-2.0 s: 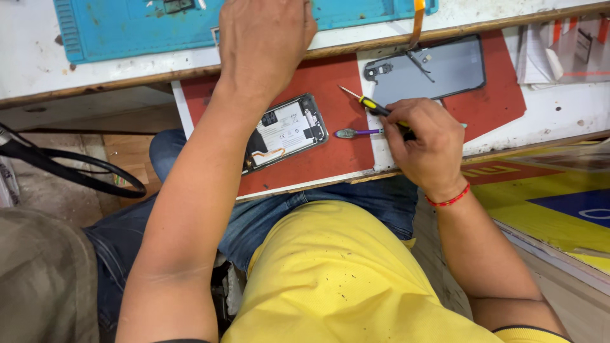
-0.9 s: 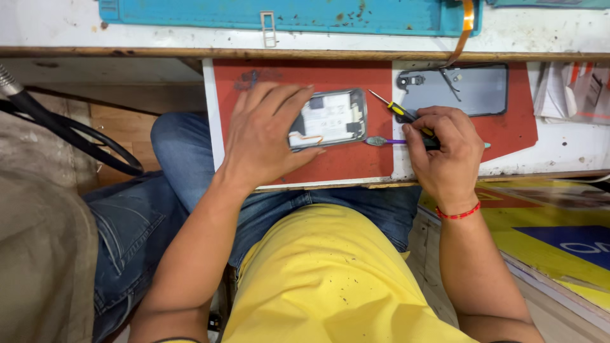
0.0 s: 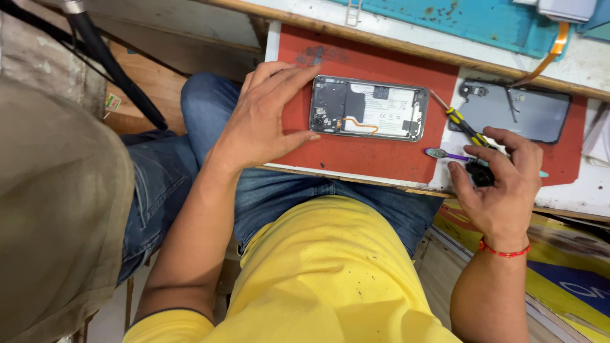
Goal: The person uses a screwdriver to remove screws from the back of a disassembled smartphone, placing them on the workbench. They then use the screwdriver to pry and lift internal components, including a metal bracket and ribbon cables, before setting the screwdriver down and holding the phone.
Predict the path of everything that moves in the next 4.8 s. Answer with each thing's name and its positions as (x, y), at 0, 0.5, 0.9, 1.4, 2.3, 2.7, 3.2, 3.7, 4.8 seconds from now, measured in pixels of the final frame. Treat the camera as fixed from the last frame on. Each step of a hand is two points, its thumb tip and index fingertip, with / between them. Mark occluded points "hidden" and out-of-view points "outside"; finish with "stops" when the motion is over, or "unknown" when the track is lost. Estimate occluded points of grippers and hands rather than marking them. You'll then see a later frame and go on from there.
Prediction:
opened smartphone with exposed battery: (369, 110) (367, 107) (374, 117) (373, 101) (362, 124) (362, 129) (368, 123) (380, 96) (372, 117)
yellow and black screwdriver: (464, 127) (460, 116) (482, 120) (397, 94) (457, 111) (429, 119) (456, 118) (461, 123) (436, 124)
left hand: (315, 142)/(317, 66) (323, 137)/(327, 60) (318, 141)/(341, 71) (341, 134)/(337, 32) (326, 91)/(373, 60) (334, 94)/(374, 61) (366, 106)/(390, 66) (385, 107)/(391, 65) (389, 122)/(466, 112)
right hand: (462, 166)/(472, 155) (474, 134)/(481, 129) (483, 137)/(494, 127) (401, 101)/(413, 87) (456, 127)/(462, 111) (430, 129)/(443, 119) (455, 128)/(471, 120) (451, 129)/(459, 116) (441, 131)/(417, 118)

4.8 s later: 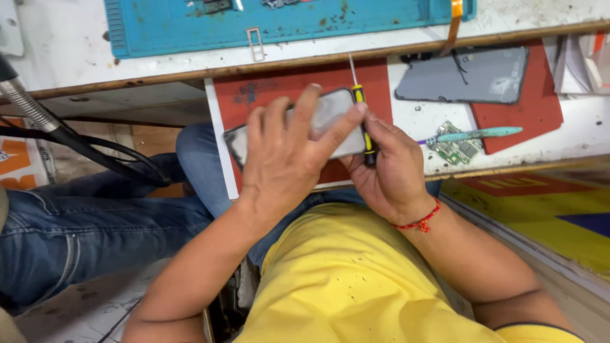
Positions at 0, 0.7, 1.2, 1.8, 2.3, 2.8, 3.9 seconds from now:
opened smartphone with exposed battery: (297, 130) (312, 166) (313, 160) (291, 151) (287, 135) (288, 136) (293, 137)
yellow and black screwdriver: (362, 114) (426, 118) (408, 125) (422, 92) (389, 135) (377, 138) (336, 104)
left hand: (314, 129)/(367, 100) (324, 182)/(338, 114) (325, 184)/(338, 119) (241, 115)/(312, 96) (235, 106)/(302, 90) (241, 106)/(305, 89) (263, 114)/(324, 107)
right hand: (376, 117)/(349, 113) (341, 141)/(389, 123) (334, 142)/(375, 128) (374, 115)/(399, 114) (385, 144)/(385, 123) (377, 144)/(377, 128) (356, 126)/(341, 95)

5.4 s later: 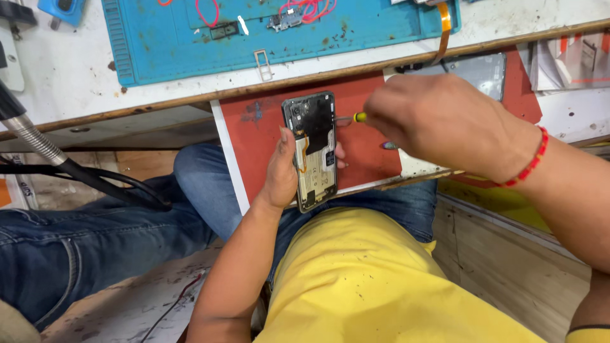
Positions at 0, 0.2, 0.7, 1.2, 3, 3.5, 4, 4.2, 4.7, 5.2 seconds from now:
opened smartphone with exposed battery: (313, 151) (314, 150) (315, 153) (316, 154) (307, 151) (302, 150) (311, 171) (316, 166) (282, 149) (287, 152)
yellow and black screwdriver: (362, 117) (364, 119) (392, 117) (379, 108) hidden (393, 119) (406, 112) stops
left hand: (282, 129)/(334, 119) (283, 127)/(336, 118) (282, 130)/(337, 117) (283, 135)/(336, 132) (265, 125)/(321, 107) (259, 127)/(313, 110) (280, 175)/(301, 146) (318, 192)/(312, 132) (294, 156)/(274, 125) (288, 159)/(292, 137)
right hand: (373, 132)/(377, 112) (381, 130)/(382, 114) (390, 130)/(395, 121) (342, 128)/(372, 116) unknown

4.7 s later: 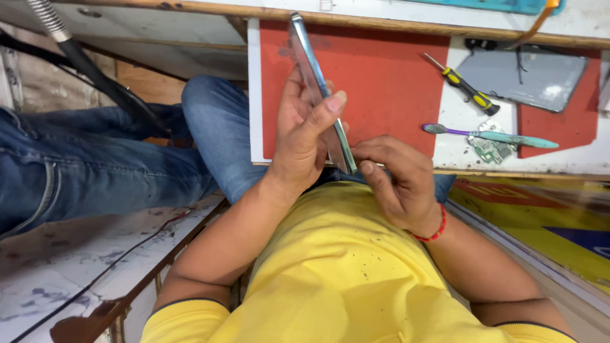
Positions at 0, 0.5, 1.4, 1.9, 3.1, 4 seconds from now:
opened smartphone with exposed battery: (321, 93) (326, 98) (300, 121) (302, 129) (301, 119) (307, 90)
left hand: (336, 103)/(317, 64) (327, 106)/(332, 84) (343, 133)/(292, 103) (351, 140)/(298, 111) (345, 128)/(295, 100) (333, 114)/(305, 69)
right hand: (366, 162)/(356, 154) (380, 133)/(390, 114) (372, 138)/(378, 138) (372, 136)/(378, 134) (430, 125)/(442, 116) (371, 133)/(366, 133)

